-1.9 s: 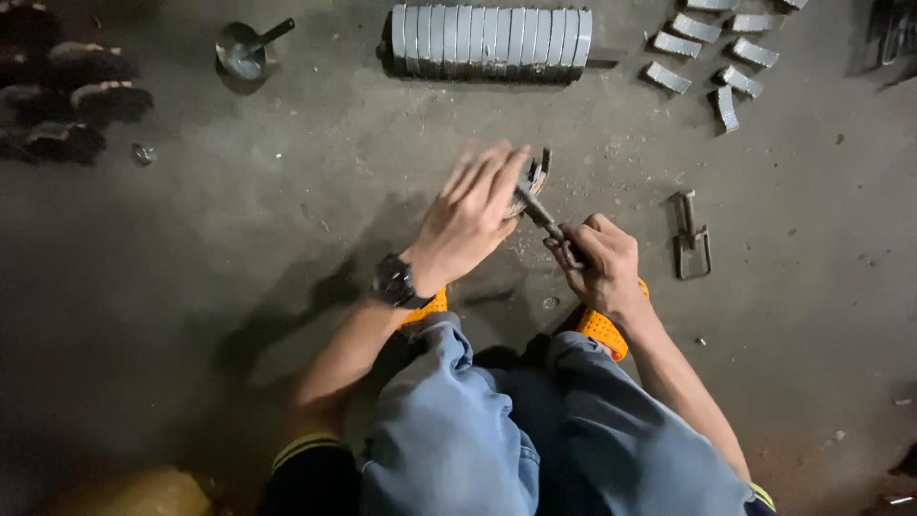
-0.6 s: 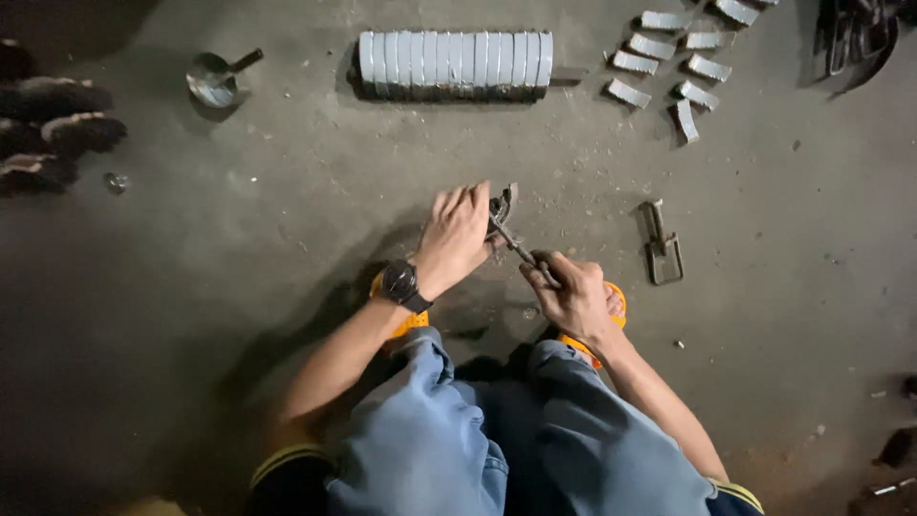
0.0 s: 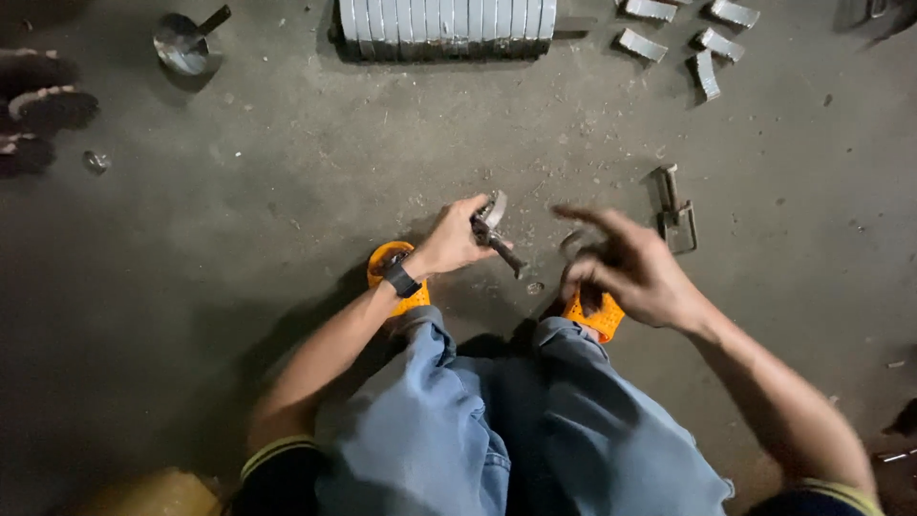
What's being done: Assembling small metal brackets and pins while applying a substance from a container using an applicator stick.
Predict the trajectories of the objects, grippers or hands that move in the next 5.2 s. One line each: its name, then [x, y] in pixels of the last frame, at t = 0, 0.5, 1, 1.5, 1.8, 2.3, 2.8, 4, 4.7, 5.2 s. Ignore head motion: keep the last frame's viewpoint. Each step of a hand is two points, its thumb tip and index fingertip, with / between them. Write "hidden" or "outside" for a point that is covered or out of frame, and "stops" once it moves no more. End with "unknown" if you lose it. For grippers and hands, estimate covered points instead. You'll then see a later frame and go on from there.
bolt clamp with brake shoe assembly: [493, 234] [514, 256] [518, 264] [470, 213] [84, 13] outside hidden hidden hidden hidden
narrow steel bolt clamp: [585, 265] [533, 304] [559, 306] [553, 264] [518, 208] [505, 192] [518, 205] stops
steel clamp with long hex bolt: hidden hidden hidden hidden hidden hidden hidden [623, 156] [345, 182] [394, 85]
curved silver brake shoe: [547, 20] [547, 20] [547, 20] [547, 20] [547, 20] [547, 20] [547, 20] [547, 20] [565, 42] [588, 1]
left hand: [507, 249]/[488, 221] [529, 270]/[512, 251] [529, 276]/[514, 264] [464, 226]/[476, 214] outside/[122, 83] outside outside [582, 198]/[601, 209] [352, 212]/[349, 212] [387, 139]/[374, 70]
right hand: [570, 271]/[553, 209] [508, 348]/[533, 326] [536, 323]/[537, 317] [509, 255]/[510, 222] [500, 216]/[479, 183] [524, 198]/[530, 168] [913, 23]/[907, 22] [673, 96]/[630, 87] [551, 38]/[566, 32] [585, 45]/[591, 49]

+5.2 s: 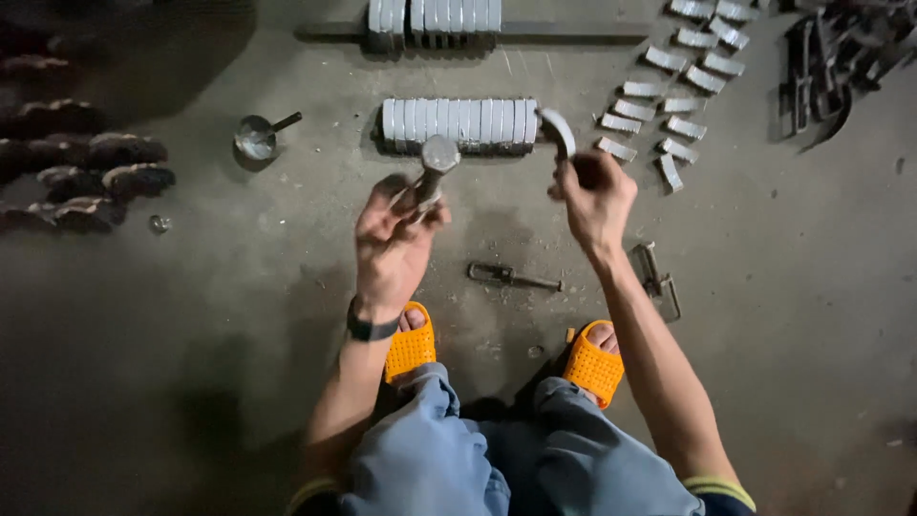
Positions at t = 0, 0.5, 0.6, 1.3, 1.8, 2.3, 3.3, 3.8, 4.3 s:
steel clamp with long hex bolt: [424, 186] [524, 166] [530, 169] [491, 213] [489, 224] [492, 229] [527, 211] [529, 244] [534, 256]
curved silver brake shoe: [560, 135] [525, 222] [514, 215] [481, 226] [469, 211] [473, 215] [473, 213] [472, 229] [473, 234]
brown curved brake lining: hidden hidden hidden hidden hidden hidden [535, 244] [514, 255] [509, 253]
left hand: [417, 221]/[411, 177] [493, 227]/[481, 160] [505, 232]/[488, 165] [458, 202]/[486, 193] [458, 222]/[477, 201] [473, 226]/[486, 209] [457, 224]/[476, 194] [452, 241]/[473, 208] [464, 254]/[477, 230]
right hand: [558, 163]/[563, 166] [534, 260]/[542, 252] [531, 256]/[540, 245] [483, 217]/[472, 192] [529, 240]/[558, 143] [668, 175]/[706, 151] [552, 260]/[575, 270] [510, 273]/[533, 257] [509, 276]/[529, 263]

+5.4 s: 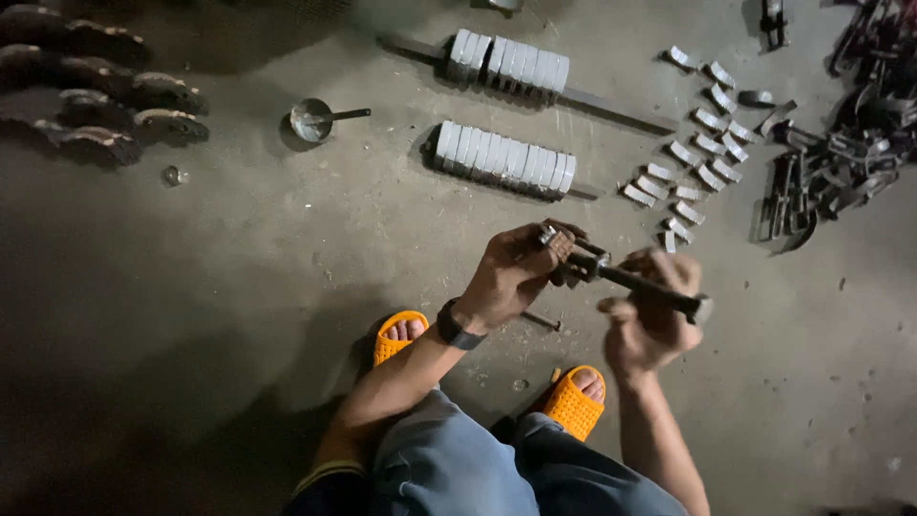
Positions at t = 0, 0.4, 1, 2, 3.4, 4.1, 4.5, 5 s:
steel clamp with long hex bolt: [619, 277] [597, 236] [567, 237] hidden [423, 269] [538, 216] [573, 185] [601, 209]
curved silver brake shoe: [553, 247] [560, 246] hidden hidden hidden [512, 237] [531, 229] [547, 239]
brown curved brake lining: [560, 248] [574, 266] hidden hidden [436, 285] [521, 242] [537, 229] hidden
curved steel strip: hidden hidden hidden hidden hidden [565, 281] [564, 246] [556, 238]
left hand: [562, 255]/[572, 249] [551, 238]/[571, 226] [545, 266]/[536, 221] [498, 268]/[513, 256] [420, 262]/[420, 265] [496, 231]/[515, 214] [511, 211]/[531, 189] [540, 222]/[556, 214]
right hand: [601, 301]/[626, 271] [611, 248]/[616, 206] [669, 234]/[630, 198] [643, 283]/[625, 235] [854, 188]/[848, 192] [573, 308]/[592, 280] [568, 278]/[595, 252] [566, 252]/[582, 241]

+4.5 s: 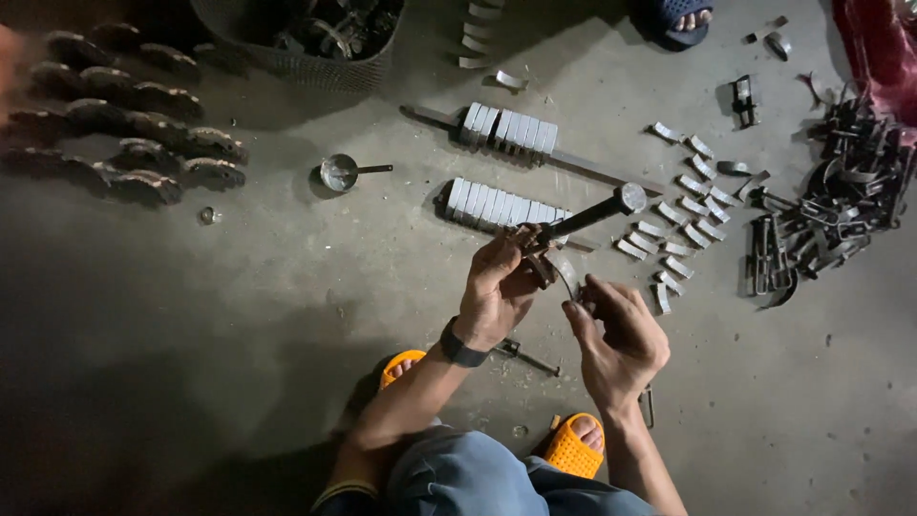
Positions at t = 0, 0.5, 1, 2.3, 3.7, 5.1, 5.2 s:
steel clamp with long hex bolt: [570, 225] [594, 246] [596, 257] [606, 296] [552, 332] [525, 368] [523, 353]
curved silver brake shoe: [534, 261] [548, 270] [554, 277] [554, 288] [543, 313] [513, 337] [512, 346]
curved steel strip: [563, 274] [556, 267] [557, 271] [557, 279] [551, 311] [521, 336] [520, 342]
left hand: [518, 245]/[535, 227] [542, 255]/[556, 249] [540, 266]/[561, 257] [550, 266]/[567, 268] [529, 334]/[539, 312] [523, 370]/[519, 342] [528, 366]/[521, 352]
right hand: [566, 301]/[589, 279] [565, 277]/[578, 268] [598, 256]/[602, 262] [580, 297]/[626, 277] [571, 350]/[574, 379] [561, 405]/[553, 405] [608, 377]/[600, 407]

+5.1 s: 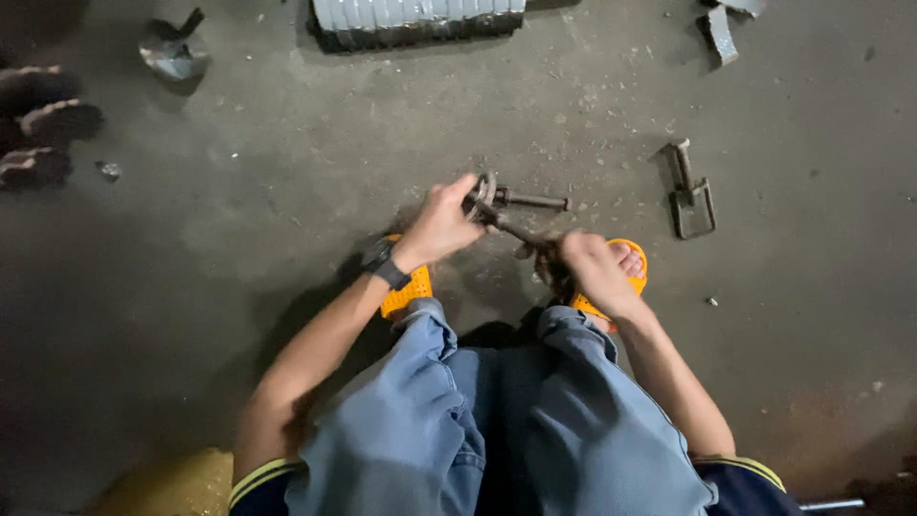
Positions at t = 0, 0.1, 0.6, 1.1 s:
steel clamp with long hex bolt: [509, 228] [489, 221] [394, 197] [398, 198]
curved silver brake shoe: [476, 199] [472, 216] [453, 242] [455, 249]
curved steel strip: [487, 193] [482, 206] [452, 215] [453, 224]
wide steel bolt clamp: [689, 193] [689, 193] [618, 223] [653, 293]
left hand: [501, 236]/[485, 204] [499, 236]/[487, 220] [430, 255]/[476, 244] [420, 249]/[480, 252]
right hand: [568, 256]/[562, 254] [623, 209]/[615, 250] [613, 246]/[622, 224] [630, 240]/[625, 232]

